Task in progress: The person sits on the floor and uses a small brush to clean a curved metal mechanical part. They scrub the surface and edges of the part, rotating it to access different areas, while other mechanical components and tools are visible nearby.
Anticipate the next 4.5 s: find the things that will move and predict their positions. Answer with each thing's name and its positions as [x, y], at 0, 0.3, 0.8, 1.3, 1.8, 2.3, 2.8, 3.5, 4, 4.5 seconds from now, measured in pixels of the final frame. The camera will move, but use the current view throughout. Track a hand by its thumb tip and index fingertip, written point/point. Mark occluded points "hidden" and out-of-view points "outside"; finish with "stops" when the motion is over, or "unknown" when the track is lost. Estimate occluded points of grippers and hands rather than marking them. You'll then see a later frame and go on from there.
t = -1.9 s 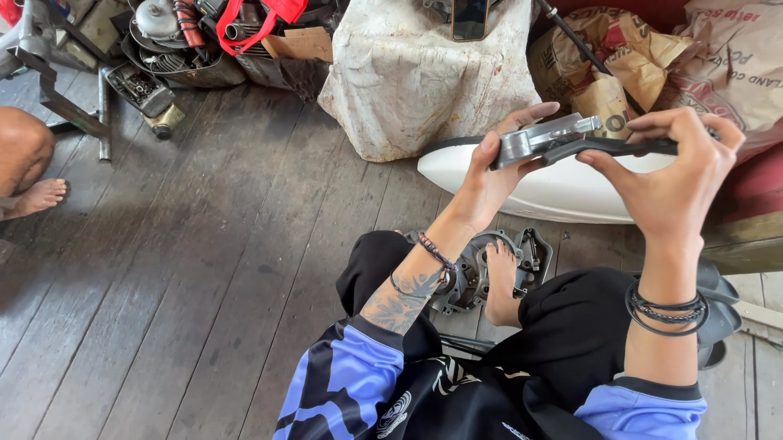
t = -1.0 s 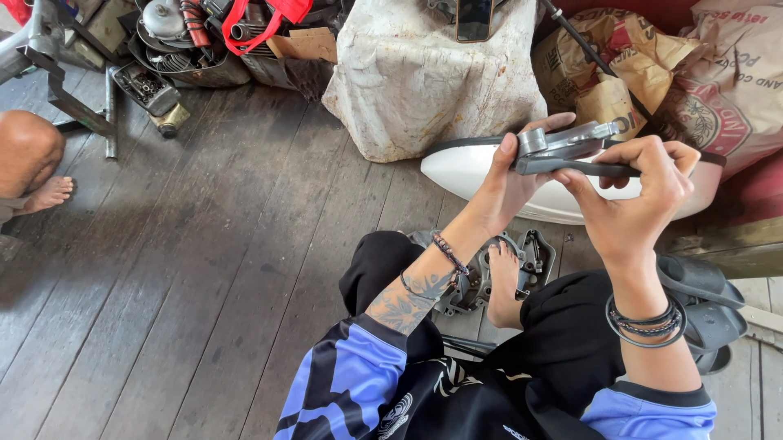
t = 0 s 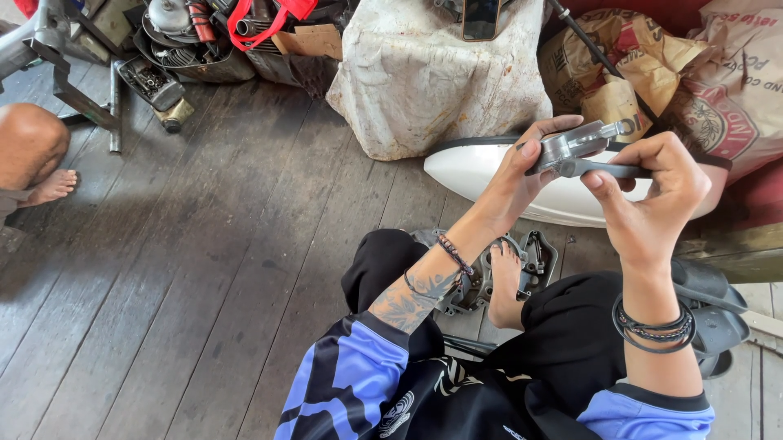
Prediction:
curved metal brake shoe: [582, 142] [584, 143] [580, 142] [575, 135] [567, 136] [572, 167] [536, 144] [511, 141] [510, 148] [513, 148]
small black brush: [618, 170] [619, 169] [626, 167] [634, 169] [654, 175] [642, 191] [614, 129] [591, 158] [603, 156] [597, 163]
left hand: [540, 141]/[579, 124] [541, 141]/[583, 126] [547, 151]/[583, 125] [554, 159]/[570, 150] [570, 166]/[576, 148] [579, 169]/[578, 133] [552, 148]/[544, 174] [542, 182]/[529, 148] [566, 186]/[530, 143] [551, 171]/[536, 145]
right hand: [589, 171]/[619, 168] [590, 168]/[622, 165] [598, 166]/[627, 165] [608, 168]/[631, 164] [607, 196]/[612, 147] [594, 146]/[596, 160] [594, 157]/[602, 146] [567, 166]/[599, 173] [572, 162]/[610, 170] [567, 167]/[612, 176]

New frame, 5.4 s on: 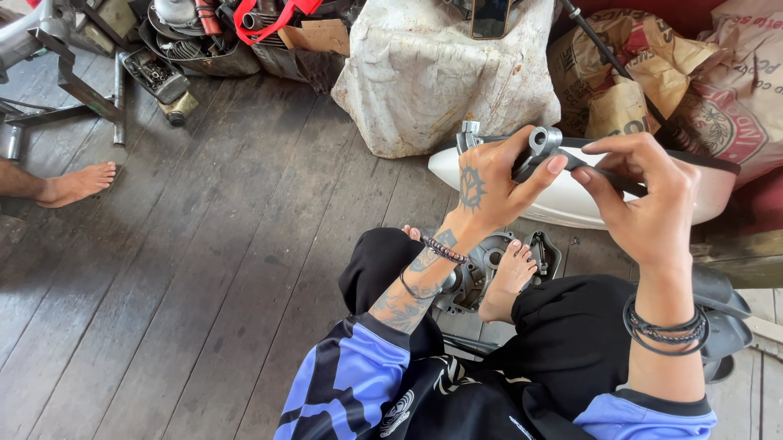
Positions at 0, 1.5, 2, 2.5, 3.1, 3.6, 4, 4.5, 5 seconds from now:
curved metal brake shoe: [520, 144] [531, 140] [524, 136] [521, 130] [516, 140] [516, 145] [515, 154] [519, 187] [616, 275]
small black brush: [602, 176] [597, 168] [590, 159] [588, 139] [573, 163] [575, 150] [573, 153] [563, 193] [646, 309]
left hand: [560, 157]/[540, 150] [549, 146]/[544, 153] [546, 136]/[542, 151] [528, 139]/[537, 151] [546, 155]/[531, 136] [529, 161]/[526, 141] [547, 172]/[527, 153] [550, 210]/[532, 188] [621, 300]/[643, 267]
right hand: [578, 163]/[594, 152] [569, 155]/[579, 154] [562, 145]/[573, 146] [574, 137]/[584, 136] [557, 149]/[562, 153] [565, 143]/[570, 150] [574, 148]/[571, 147] [561, 189]/[552, 189] [645, 316]/[622, 317]

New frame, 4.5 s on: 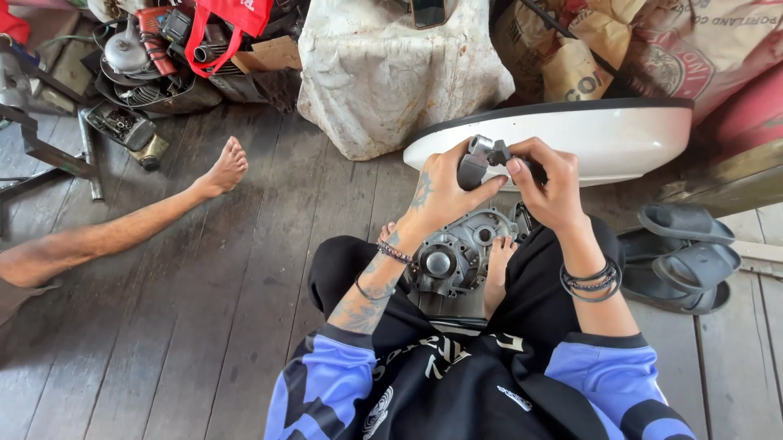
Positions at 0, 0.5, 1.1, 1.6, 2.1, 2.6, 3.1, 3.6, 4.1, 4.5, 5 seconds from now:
curved metal brake shoe: [472, 164] [579, 220] [507, 202] [491, 206] [488, 205] [508, 201] [563, 219] [571, 247] [616, 262] [619, 280] [609, 281]
small black brush: [514, 160] [615, 244] [543, 261] [532, 269] [529, 272] [561, 283] [614, 317] [661, 307] [644, 318] [660, 321] [636, 312]
left hand: [504, 177]/[484, 163] [589, 241]/[600, 206] [525, 236]/[548, 202] [519, 246]/[530, 217] [502, 248]/[520, 221] [541, 257]/[565, 236] [607, 256]/[613, 269] [624, 314]/[615, 290] [650, 289]/[657, 253] [648, 313]/[673, 281] [648, 313]/[655, 284]
right hand: [511, 156]/[504, 159] [615, 249]/[599, 257] [545, 257]/[547, 259] [528, 268]/[533, 270] [522, 269]/[526, 270] [559, 284]/[555, 283] [612, 318]/[598, 308] [658, 326]/[628, 323] [641, 327]/[610, 306] [653, 339]/[613, 314] [637, 329]/[605, 312]

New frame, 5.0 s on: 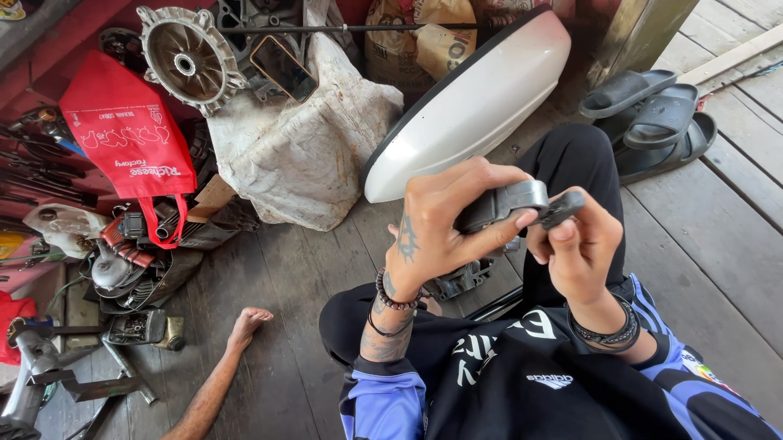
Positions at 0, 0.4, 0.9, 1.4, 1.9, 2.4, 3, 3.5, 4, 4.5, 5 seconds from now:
curved metal brake shoe: [492, 207] [490, 212] [468, 221] [470, 227] [477, 227] [474, 224] stops
small black brush: [560, 210] [559, 213] [546, 215] [544, 221] [550, 222] [545, 224] [538, 214] [539, 216] [546, 210] [546, 212] [541, 222]
left hand: [532, 213]/[528, 187] [521, 228]/[524, 189] [518, 243]/[499, 200] [517, 250]/[501, 210] [522, 250]/[508, 215] [518, 246]/[506, 207] [512, 247]/[501, 207] [515, 245]/[500, 205] [517, 250]/[502, 210] [520, 243]/[510, 214] [516, 240]/[509, 210]
right hand: [563, 226]/[544, 225] [561, 229]/[543, 229] [552, 227]/[532, 223] [554, 233]/[535, 227] [558, 234]/[542, 232] [552, 237]/[537, 233] [546, 229]/[532, 230] [549, 229]/[534, 233] [557, 223]/[537, 223] [557, 228]/[534, 230] [553, 234]/[532, 238]

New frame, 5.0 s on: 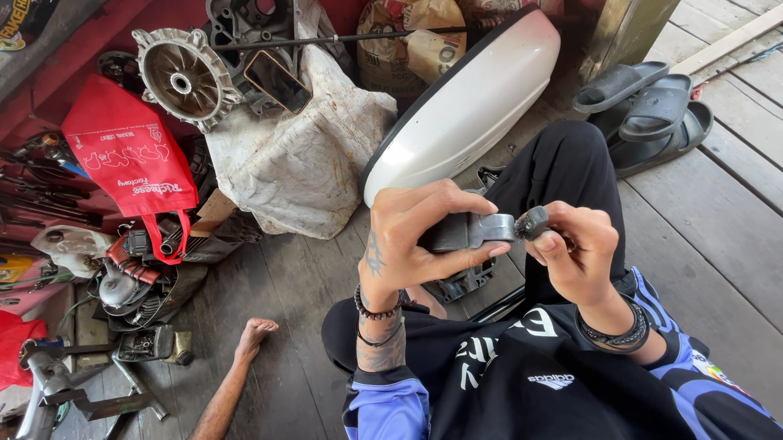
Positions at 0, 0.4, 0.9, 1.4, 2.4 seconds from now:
curved metal brake shoe: [460, 231] [458, 229] [464, 237] [467, 231] [463, 257]
small black brush: [533, 224] [534, 227] [539, 222] [547, 224] [512, 235]
left hand: [507, 244]/[498, 215] [506, 241]/[495, 212] [509, 246]/[498, 220] [511, 243]/[503, 213] [483, 206]/[493, 202]
right hand: [545, 235]/[526, 239] [545, 240]/[528, 242] [547, 232]/[529, 233] [550, 238]/[530, 232] [519, 244]/[517, 221]

